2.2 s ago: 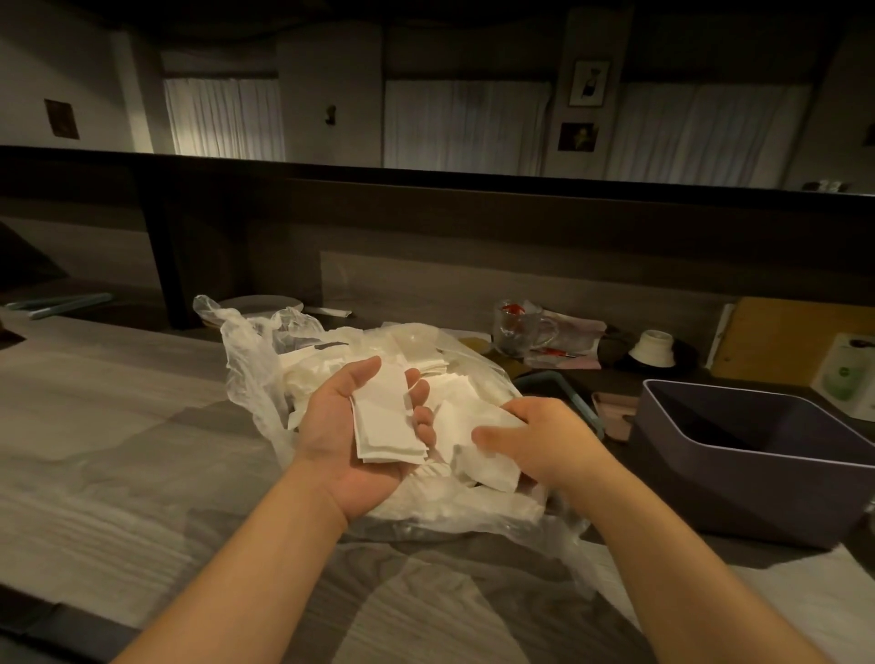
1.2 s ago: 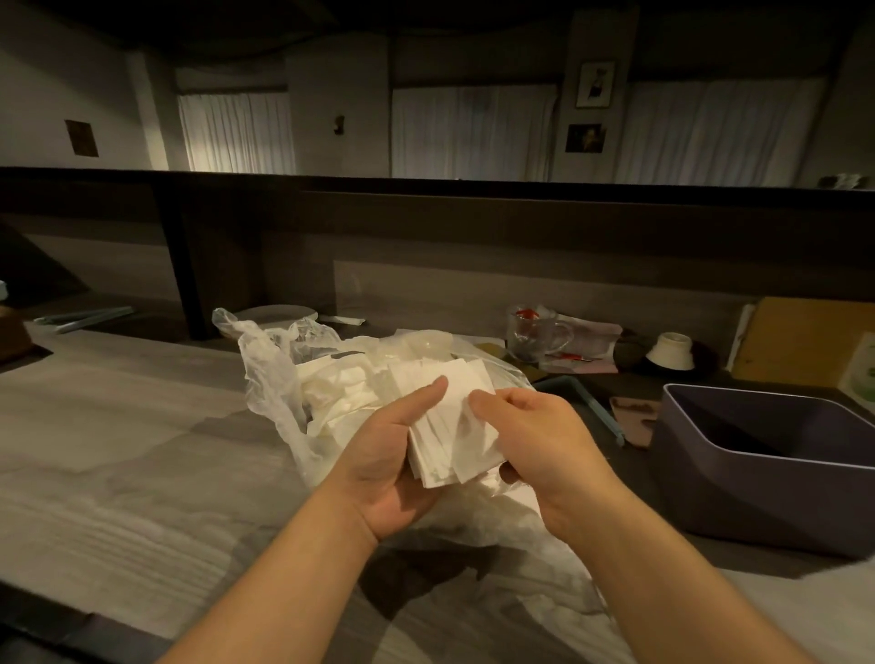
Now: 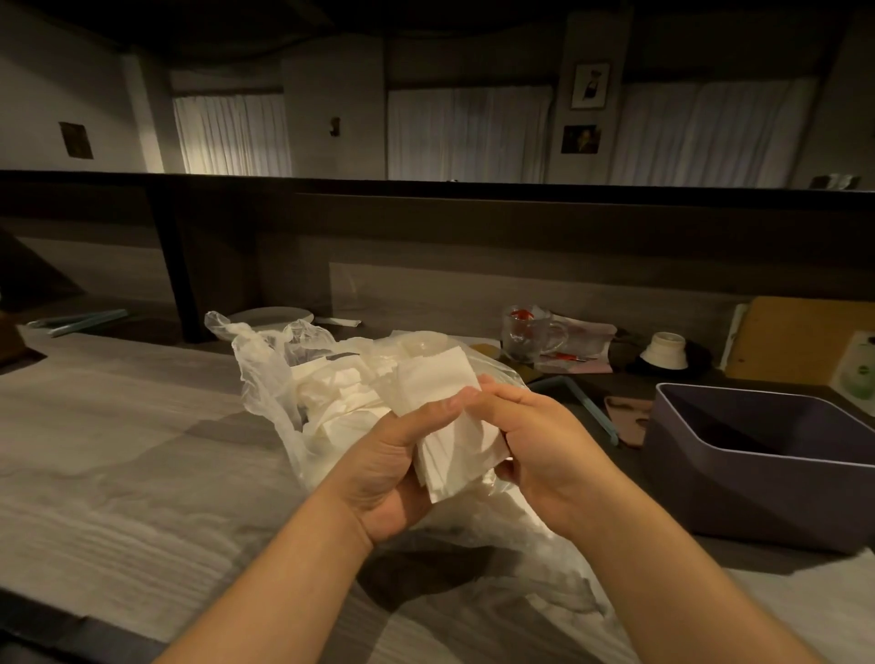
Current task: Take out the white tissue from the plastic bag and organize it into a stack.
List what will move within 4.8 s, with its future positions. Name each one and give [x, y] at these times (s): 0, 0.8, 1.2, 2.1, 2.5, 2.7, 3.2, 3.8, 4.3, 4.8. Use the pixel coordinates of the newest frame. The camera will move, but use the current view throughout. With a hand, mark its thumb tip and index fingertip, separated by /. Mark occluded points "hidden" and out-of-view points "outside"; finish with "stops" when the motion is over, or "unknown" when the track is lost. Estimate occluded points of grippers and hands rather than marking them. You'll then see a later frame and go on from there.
thick stack of white tissues: [448, 427] [403, 414] [405, 419] [432, 435] [453, 454] [433, 429] [420, 425] [419, 425] [421, 431] [460, 454]
folded white tissue: hidden [481, 450] [483, 442] [515, 430] [462, 453] hidden hidden hidden hidden hidden
left hand: [486, 405]/[492, 388] [388, 349]/[425, 367] [407, 365]/[427, 371] [441, 380]/[479, 391] [465, 381]/[512, 414] [433, 357]/[493, 396] [414, 357]/[465, 383] [414, 360]/[457, 383] [403, 352]/[457, 386] [464, 375]/[513, 412]
right hand: [456, 390]/[447, 392] [479, 444]/[478, 406] [465, 417]/[493, 387] [500, 389]/[480, 387] [465, 387]/[469, 360] [430, 452]/[447, 402] [445, 426]/[434, 415] [443, 430]/[429, 426] [479, 413]/[463, 420] [472, 380]/[468, 376]

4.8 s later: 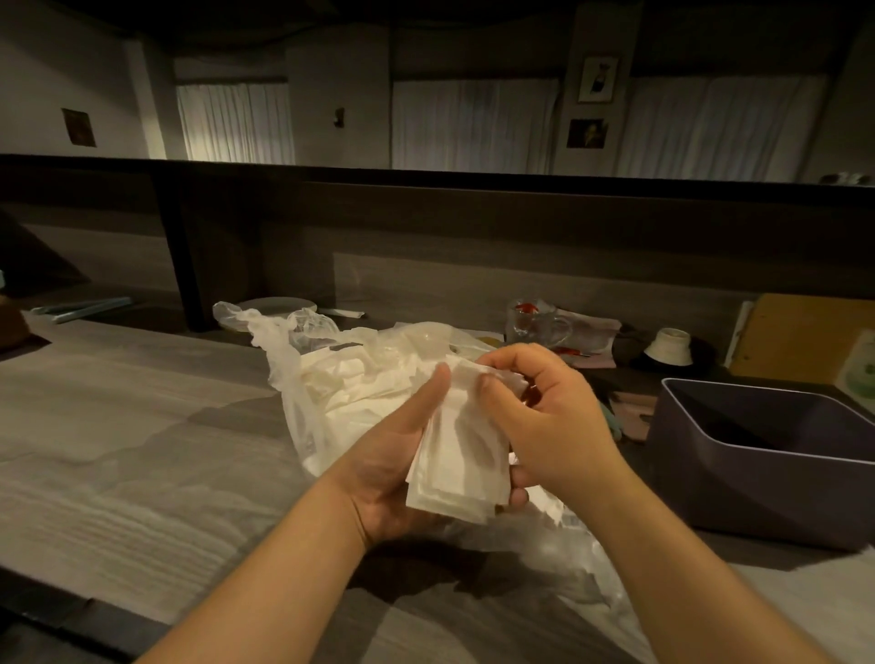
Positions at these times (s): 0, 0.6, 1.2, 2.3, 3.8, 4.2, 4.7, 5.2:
thick stack of white tissues: [462, 445] [428, 415] [422, 427] [444, 425] [409, 400] [401, 406] stops
folded white tissue: hidden hidden [505, 490] [491, 417] hidden hidden hidden hidden
left hand: [468, 366]/[517, 404] [422, 344]/[471, 381] [435, 371]/[465, 385] [456, 375]/[490, 383] [402, 357]/[426, 356] stops
right hand: [476, 371]/[471, 367] [514, 364]/[498, 356] [495, 512]/[506, 501] [480, 377]/[476, 362] [496, 391]/[491, 395] [452, 472]/[449, 437] [473, 452]/[449, 444] [464, 460]/[449, 446]

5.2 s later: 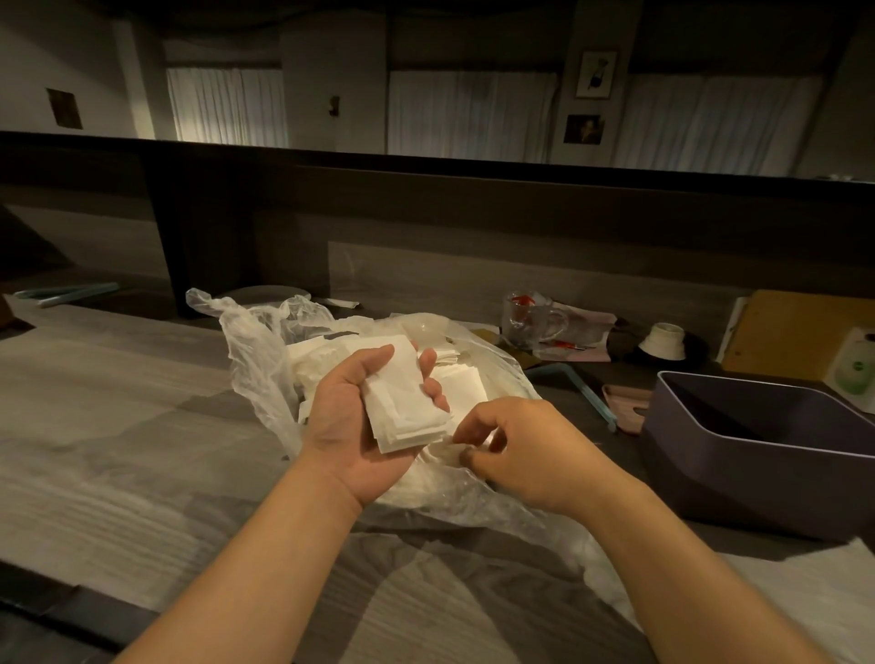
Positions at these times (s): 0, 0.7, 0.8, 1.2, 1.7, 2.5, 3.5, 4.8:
folded white tissue: hidden [473, 430] [477, 424] [483, 429] [507, 400] hidden hidden hidden
folded white tissue: hidden hidden hidden hidden hidden hidden [442, 456] [508, 386]
left hand: [401, 347]/[421, 344] [404, 352]/[428, 348] [404, 354]/[427, 348] [404, 354]/[430, 353] [422, 358]/[452, 361] [401, 340]/[431, 354] [390, 338]/[423, 350] [411, 346]/[431, 358]
right hand: [461, 450]/[446, 435] [485, 400]/[478, 392] [475, 407]/[475, 388] [478, 436]/[485, 412] [508, 379]/[486, 349] [484, 379]/[479, 361] [446, 442]/[427, 430] [511, 369]/[490, 348]

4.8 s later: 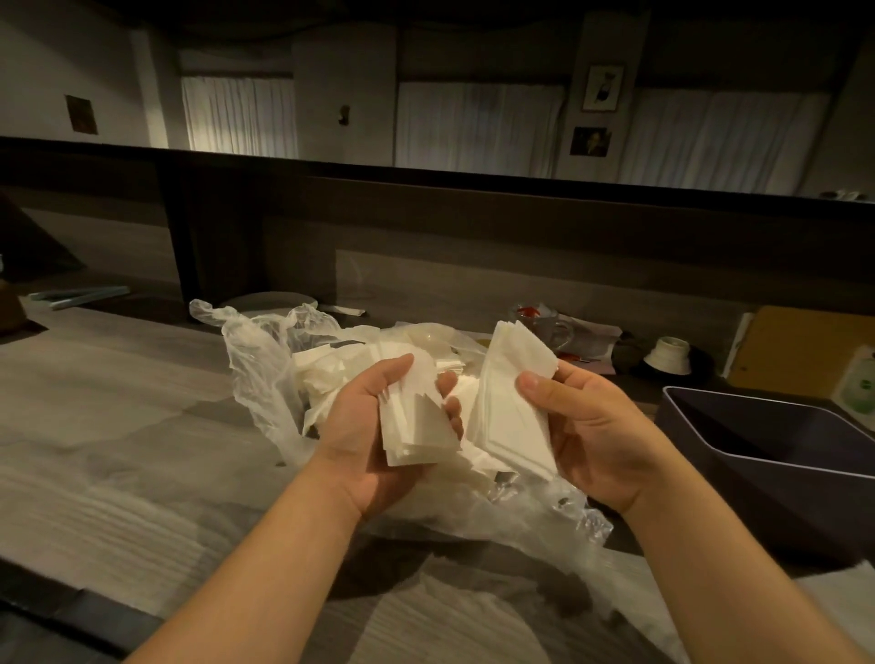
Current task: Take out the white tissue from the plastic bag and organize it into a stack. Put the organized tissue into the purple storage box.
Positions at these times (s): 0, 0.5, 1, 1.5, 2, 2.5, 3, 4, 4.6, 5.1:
thick stack of white tissues: [414, 411] [448, 428] [464, 417] [687, 533] [754, 599] [757, 606] [765, 610] [830, 508] [811, 345] [710, 406]
folded white tissue: [515, 400] [465, 422] hidden hidden hidden hidden hidden hidden hidden hidden
left hand: [420, 357]/[439, 369] [427, 342]/[490, 383] [479, 430]/[501, 368] [721, 584]/[674, 472] outside/[738, 504] [782, 659]/[736, 509] outside/[726, 495] outside/[805, 493] [662, 339]/[671, 342] [680, 409]/[670, 396]
right hand: [519, 383]/[499, 361] [457, 398]/[475, 359] [453, 423]/[463, 412] [725, 590]/[717, 493] outside/[807, 503] outside/[811, 571] outside/[802, 530] outside/[851, 494] [861, 329]/[842, 324] [727, 409]/[726, 411]

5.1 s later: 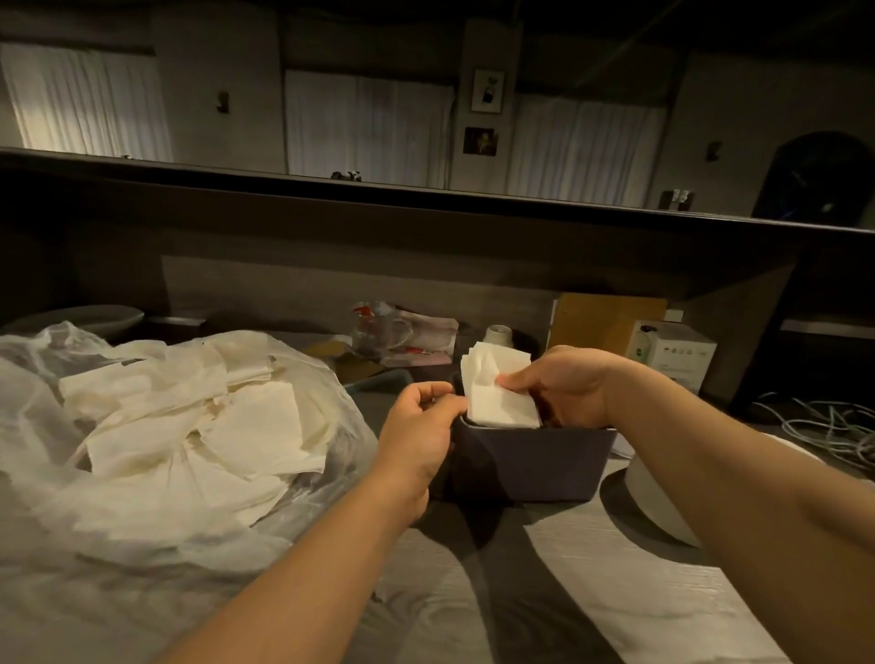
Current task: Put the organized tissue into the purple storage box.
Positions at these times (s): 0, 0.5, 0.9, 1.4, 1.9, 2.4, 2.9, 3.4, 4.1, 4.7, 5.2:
thick stack of white tissues: [498, 387] [489, 412] [493, 416] stops
thin stack of white tissues: hidden hidden hidden hidden hidden hidden hidden [203, 513] [220, 479] [232, 455] [237, 427]
clear plastic bag of tissues: [191, 444] [191, 444] [191, 444] [191, 444] [190, 446] [210, 459] [146, 469] [153, 474] stops
left hand: [459, 395]/[453, 384] [464, 395]/[457, 389] [465, 391]/[453, 393] [337, 355]/[354, 380] [222, 365]/[206, 380] [251, 428]/[241, 422] [161, 515]/[156, 543] [219, 368]/[231, 379] [225, 388]/[245, 410] [264, 429]/[259, 406] [238, 397]/[264, 400]
right hand: [496, 390]/[507, 390] [489, 417]/[507, 421] [502, 418]/[518, 424] [370, 354]/[358, 356] [307, 440]/[314, 445] [295, 453]/[351, 425] [185, 489]/[234, 465] [210, 517]/[201, 456] [243, 450]/[231, 441] [260, 413]/[251, 415] [265, 407]/[249, 411]

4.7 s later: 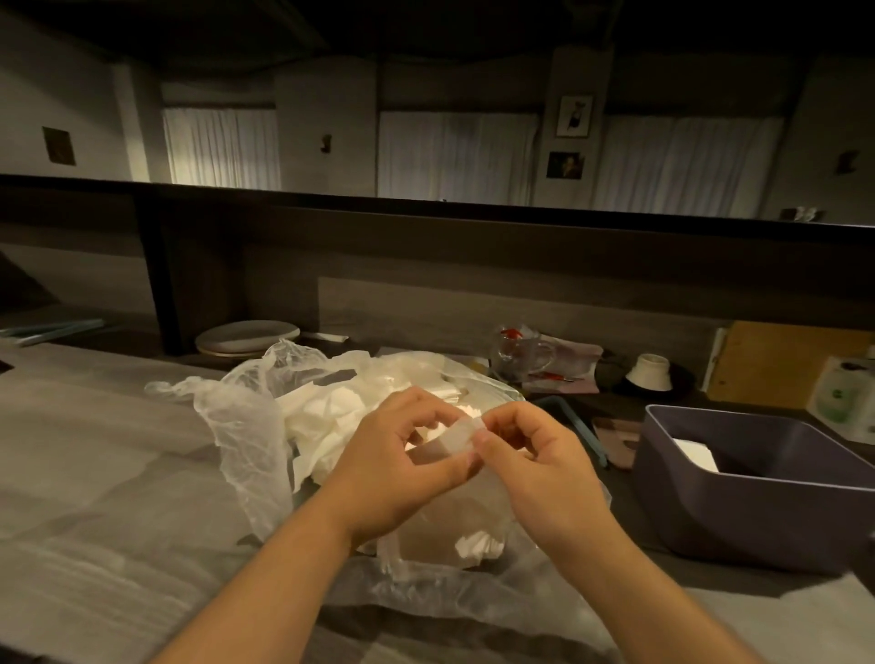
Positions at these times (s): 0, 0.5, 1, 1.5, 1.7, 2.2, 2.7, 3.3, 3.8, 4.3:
thin stack of white tissues: [454, 472] [456, 444] [437, 435] [460, 484] [452, 489] [455, 489] [455, 487] [414, 433] [398, 426] [396, 431]
left hand: [486, 449]/[476, 424] [471, 414]/[477, 417] [450, 400]/[491, 429] [484, 470]/[529, 465] [486, 464]/[523, 470] [494, 470]/[522, 471] [497, 458]/[533, 473] [409, 379]/[453, 394] [399, 377]/[433, 378] [404, 382]/[435, 383]
right hand: [474, 431]/[470, 433] [474, 425]/[457, 428] [422, 493]/[436, 455] [480, 424]/[472, 402] [482, 423]/[475, 417] [467, 436]/[480, 422] [485, 425]/[474, 392] [471, 429]/[471, 417] [423, 547]/[427, 508] [397, 575]/[388, 507]

